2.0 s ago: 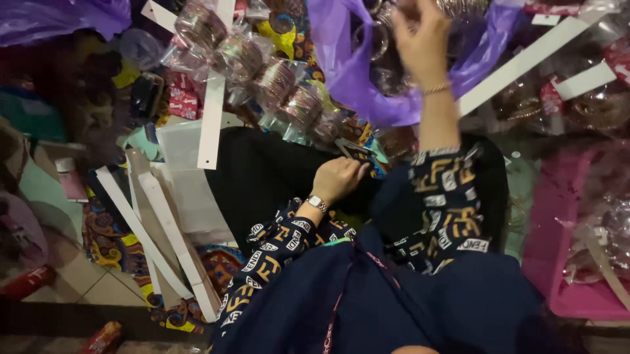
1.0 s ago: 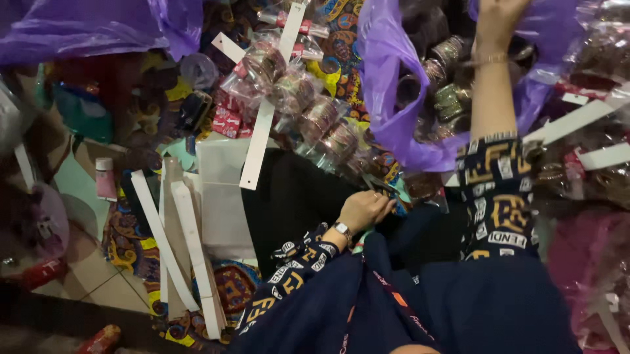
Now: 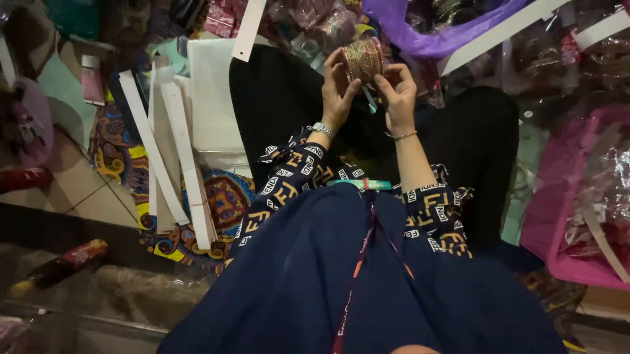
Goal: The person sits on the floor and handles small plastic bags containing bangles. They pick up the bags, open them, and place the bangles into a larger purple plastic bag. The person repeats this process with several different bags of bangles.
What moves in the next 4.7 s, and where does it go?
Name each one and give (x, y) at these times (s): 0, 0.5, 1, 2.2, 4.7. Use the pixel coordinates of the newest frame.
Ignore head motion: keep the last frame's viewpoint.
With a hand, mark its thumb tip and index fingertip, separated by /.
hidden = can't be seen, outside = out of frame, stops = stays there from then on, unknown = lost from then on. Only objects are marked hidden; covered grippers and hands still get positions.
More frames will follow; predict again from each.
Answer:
small metal stapler: (369, 98) (369, 98) (371, 96) hidden (377, 74)
left hand: (358, 80)/(341, 49) (356, 80)/(340, 48) (353, 83)/(341, 48) (335, 68)/(327, 56) (359, 64)/(357, 47)
right hand: (377, 76)/(385, 73) (375, 77)/(383, 57) (371, 76)/(379, 49) (377, 69)/(374, 66) unknown

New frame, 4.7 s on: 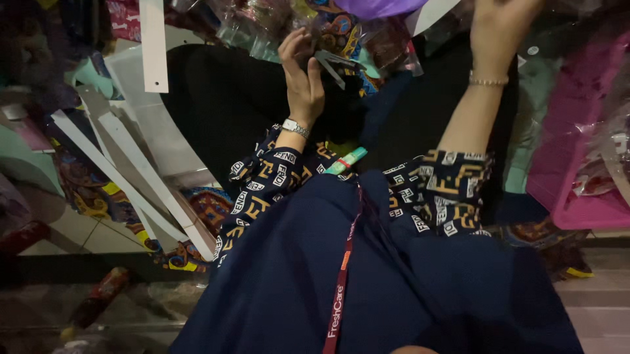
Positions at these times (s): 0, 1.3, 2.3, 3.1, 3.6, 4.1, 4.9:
small metal stapler: (337, 66) (331, 82) hidden hidden hidden hidden hidden
bagged bangles with red label: (389, 46) (386, 74) (360, 68) (363, 66) (360, 64) (358, 64) (349, 63)
long white cardboard strip: (433, 14) (436, 43) (420, 23) (438, 5) outside outside outside
left hand: (311, 60)/(304, 37) (323, 76)/(321, 51) (355, 87)/(328, 53) (346, 80)/(323, 47) (339, 63)/(326, 44) (341, 63)/(330, 43) (333, 64)/(326, 46)

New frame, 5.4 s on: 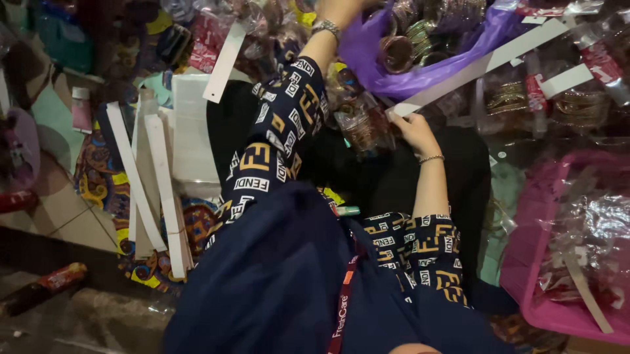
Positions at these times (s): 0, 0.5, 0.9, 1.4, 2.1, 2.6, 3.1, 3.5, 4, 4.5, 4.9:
purple plastic bag of bangles: (381, 47) (410, 41) (407, 39) (379, 2) (380, 6) outside (402, 5) stops
pink and green bangle stack: hidden hidden hidden hidden hidden outside outside outside outside (292, 67) (311, 125)
bagged bangles with red label: (364, 126) (365, 130) (366, 130) (344, 122) stops
right hand: (392, 119)/(392, 125) (394, 115)/(391, 119) (395, 113)/(394, 116) (448, 72)/(440, 90) outside outside outside outside outside (312, 93)/(305, 87) (317, 148)/(331, 110)

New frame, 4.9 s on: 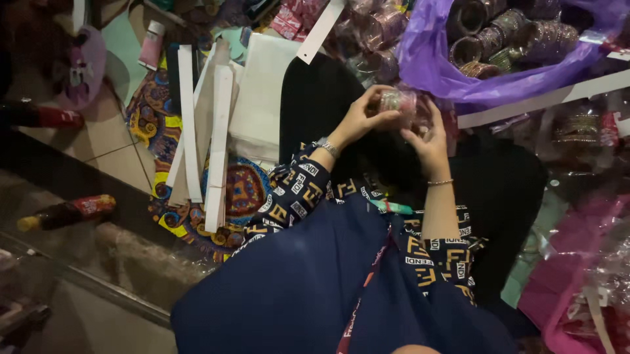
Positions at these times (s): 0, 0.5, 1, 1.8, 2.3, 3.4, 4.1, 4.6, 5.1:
pink and green bangle stack: (401, 107) (403, 125) (403, 125) (413, 161) (429, 140) (437, 119) (434, 118) (434, 121) (432, 124)
small red label: hidden hidden hidden hidden hidden hidden (289, 15) (268, 11) (377, 72)
left hand: (399, 114)/(397, 86) (402, 124)/(405, 105) (401, 125)/(406, 104) (388, 56)/(403, 51) (395, 131)/(397, 123) (305, 33)/(277, 13) (291, 21)/(293, 9) (257, 21)/(262, 14) (371, 81)/(367, 65)
right hand: (401, 131)/(426, 97) (392, 148)/(414, 109) (387, 148)/(411, 110) (412, 182)/(422, 131) (425, 166)/(441, 113) (432, 133)/(447, 106) (426, 128)/(442, 103) (425, 131)/(442, 107) (421, 139)/(447, 110)

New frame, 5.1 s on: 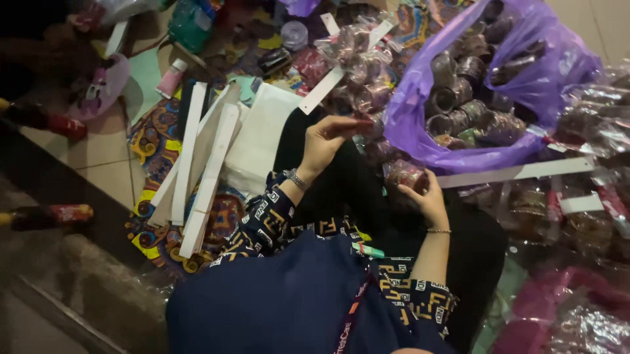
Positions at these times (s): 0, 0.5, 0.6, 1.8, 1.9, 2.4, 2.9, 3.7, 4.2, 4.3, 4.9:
pink and green bangle stack: (407, 177) (413, 179) (409, 182) (398, 186) (397, 186) (397, 183) (391, 184) (394, 183) (394, 183) (396, 184) (391, 186)
small red label: (362, 125) (395, 156) (399, 156) (249, 170) (251, 182) hidden hidden hidden hidden hidden hidden
small clear plastic bag: hidden hidden hidden hidden hidden (271, 126) (265, 111) (319, 143) (311, 133) (312, 133) (322, 142)
left hand: (357, 132)/(355, 118) (394, 164)/(387, 152) (400, 165)/(391, 153) (251, 173)/(248, 167) (251, 184)/(249, 178) (256, 157)/(252, 145) (261, 139)/(260, 139) (324, 179)/(298, 153) (326, 157)/(316, 149) (321, 155)/(316, 154) (333, 171)/(340, 169)
right hand: (396, 188)/(419, 167) (401, 188)/(425, 167) (396, 191)/(417, 168) (386, 198)/(405, 171) (386, 198)/(405, 171) (385, 195)/(404, 170) (380, 195)/(399, 168) (384, 194)/(403, 167) (384, 196)/(404, 168) (386, 196)/(407, 168) (387, 204)/(402, 170)

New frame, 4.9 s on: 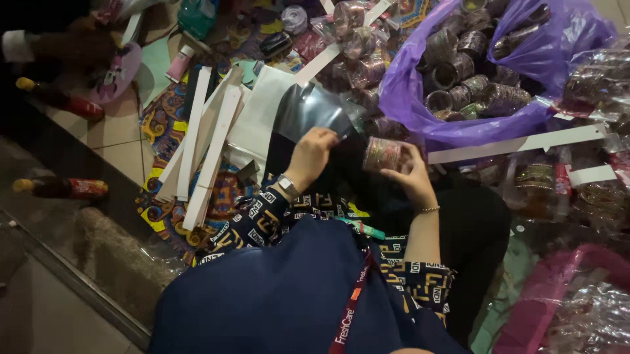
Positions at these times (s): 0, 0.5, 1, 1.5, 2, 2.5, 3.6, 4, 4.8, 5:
pink and green bangle stack: (384, 156) (374, 173) (359, 214) (391, 163) (397, 163) (409, 162) (404, 122) (397, 111) (430, 119) (425, 121)
small clear plastic bag: (315, 113) (339, 127) (371, 137) (398, 152) (408, 156) (417, 149) (405, 105) (398, 94) (430, 119) (425, 119)
left hand: (328, 145)/(334, 142) (341, 174)/(337, 174) (342, 162)/(363, 146) (371, 150)/(390, 143) (381, 156)/(402, 149) (393, 152)/(413, 149) (393, 125)/(410, 113) (385, 105)/(397, 94) (409, 121)/(400, 106) (411, 92)/(418, 69)
right hand: (380, 174)/(396, 141) (382, 196)/(377, 155) (377, 235)/(356, 176) (404, 167)/(406, 156) (398, 165)/(404, 154) (416, 159)/(414, 157) (408, 132)/(411, 120) (401, 120)/(405, 113) (420, 137)/(453, 115) (420, 138)/(448, 108)

